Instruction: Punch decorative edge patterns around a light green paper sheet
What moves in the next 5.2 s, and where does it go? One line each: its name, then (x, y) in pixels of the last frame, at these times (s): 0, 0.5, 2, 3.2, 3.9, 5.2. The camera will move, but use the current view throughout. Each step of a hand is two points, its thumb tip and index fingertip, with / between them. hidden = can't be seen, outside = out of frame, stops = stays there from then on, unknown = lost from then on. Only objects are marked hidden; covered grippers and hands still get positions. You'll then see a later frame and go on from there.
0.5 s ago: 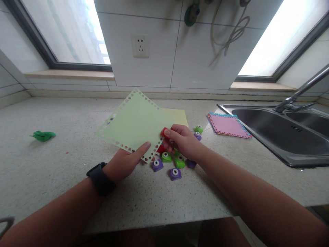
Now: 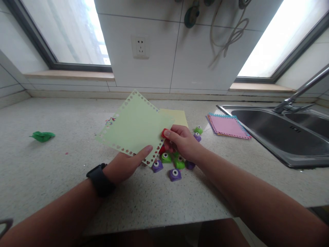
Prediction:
light green paper sheet: (136, 126) (132, 123) (141, 120) (139, 117) (135, 117) (135, 117)
red craft punch: (165, 134) (165, 131) (185, 142) hidden hidden (186, 146)
purple craft punch: (175, 175) (175, 175) (175, 175) (169, 167) stops
left hand: (152, 147)/(150, 159) (152, 144)/(153, 155) (144, 139)/(141, 144) stops
right hand: (162, 131)/(166, 139) (164, 128)/(166, 135) (185, 146)/(183, 144) (174, 174)/(173, 161) (190, 162)/(191, 161) (197, 130)/(191, 130)

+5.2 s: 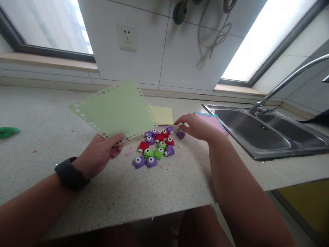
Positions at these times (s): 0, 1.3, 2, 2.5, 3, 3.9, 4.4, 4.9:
purple craft punch: (180, 134) (170, 108) (163, 118) (159, 120) (154, 124) (148, 125) stops
right hand: (181, 126)/(176, 126) (164, 118)/(171, 108) (156, 129)/(159, 117) (154, 124)/(155, 124) (151, 123)/(152, 132) (147, 122)/(150, 131) stops

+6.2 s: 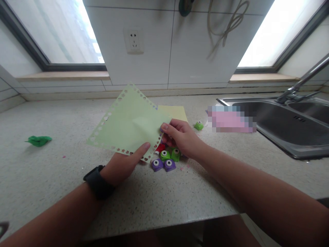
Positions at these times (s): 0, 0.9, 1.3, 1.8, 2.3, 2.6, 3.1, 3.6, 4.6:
light green paper sheet: (130, 123) (128, 122) (128, 119) (135, 118) (134, 117) (136, 118) (132, 119) (118, 126) hidden
purple craft punch: (163, 128) (186, 113) (192, 119) (197, 138) stops
purple craft punch: (165, 141) (165, 141) (165, 141) (165, 141) (165, 141) (165, 140) (186, 108) (184, 110) (173, 122)
left hand: (149, 143)/(150, 135) (147, 139)/(149, 151) (145, 136)/(147, 148) (145, 137)/(144, 148) (143, 137)/(143, 142) (143, 138)/(144, 145) (142, 137)/(144, 152) (138, 135)/(140, 156) unknown
right hand: (160, 125)/(165, 134) (185, 107)/(182, 117) (186, 121)/(187, 122) (191, 133)/(199, 140) (186, 132)/(185, 131) (166, 145)/(161, 140) (184, 107)/(189, 104) (182, 118)/(190, 101) (169, 131)/(170, 118)

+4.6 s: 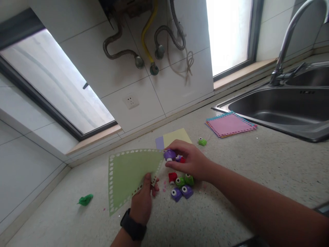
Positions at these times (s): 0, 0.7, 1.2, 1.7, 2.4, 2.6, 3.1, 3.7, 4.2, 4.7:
purple craft punch: (169, 155) (167, 157) (167, 159) (167, 160) (166, 159) (167, 159) (166, 159) (171, 150) (180, 142) (183, 148)
right hand: (166, 165)/(165, 154) (165, 156)/(172, 162) (165, 156)/(171, 162) (164, 156)/(170, 163) (163, 156)/(170, 162) (163, 157)/(170, 162) (163, 157)/(169, 162) (170, 145)/(173, 153) (175, 143)/(177, 145) (175, 151)/(178, 149)

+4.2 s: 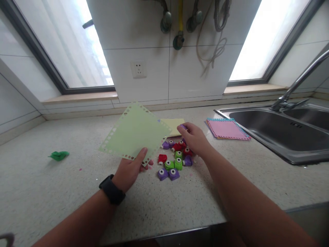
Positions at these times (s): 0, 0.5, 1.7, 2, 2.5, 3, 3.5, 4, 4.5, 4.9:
light green paper sheet: (135, 134) (137, 133) (137, 132) (137, 132) (136, 132) (126, 132) (124, 137) (120, 140) (127, 134) (130, 136)
purple craft punch: (183, 128) (182, 135) (184, 140) hidden hidden hidden hidden hidden hidden hidden
green craft punch: (169, 165) (169, 165) (169, 165) (169, 165) (169, 148) (182, 125) (179, 126) (176, 136) (180, 129) (174, 131)
left hand: (147, 148)/(150, 160) (148, 149)/(149, 159) (148, 149)/(148, 155) (148, 148)/(148, 154) (148, 148)/(149, 157) (142, 147)/(146, 158) (144, 147)/(145, 154) stops
right hand: (178, 127)/(178, 130) (174, 136)/(176, 135) (172, 143)/(172, 143) (170, 168)/(170, 162) (172, 151)/(170, 148) (180, 130)/(185, 122) (178, 133)/(181, 123) (175, 148)/(178, 131) (177, 135)/(178, 124) (173, 137)/(174, 128)

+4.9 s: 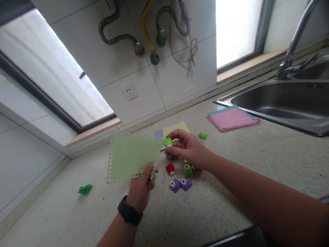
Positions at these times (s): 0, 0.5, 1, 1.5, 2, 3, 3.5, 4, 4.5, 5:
light green paper sheet: (134, 157) (135, 156) (139, 154) (142, 153) stops
green craft punch: (168, 143) (166, 145) (166, 149) (169, 146) (169, 147) (168, 147) (168, 147) (168, 147) (168, 147) (178, 135)
left hand: (152, 165)/(153, 169) (153, 166)/(156, 171) (154, 168)/(157, 175) (155, 167)/(157, 172) (156, 168)/(157, 177) stops
right hand: (167, 149)/(168, 140) (165, 153)/(166, 143) (165, 147)/(170, 153) (167, 144)/(169, 148) (167, 145)/(171, 151) (167, 144)/(171, 150) (167, 145)/(171, 151) (166, 145)/(171, 151) (167, 144)/(172, 150) (177, 131)/(176, 135)

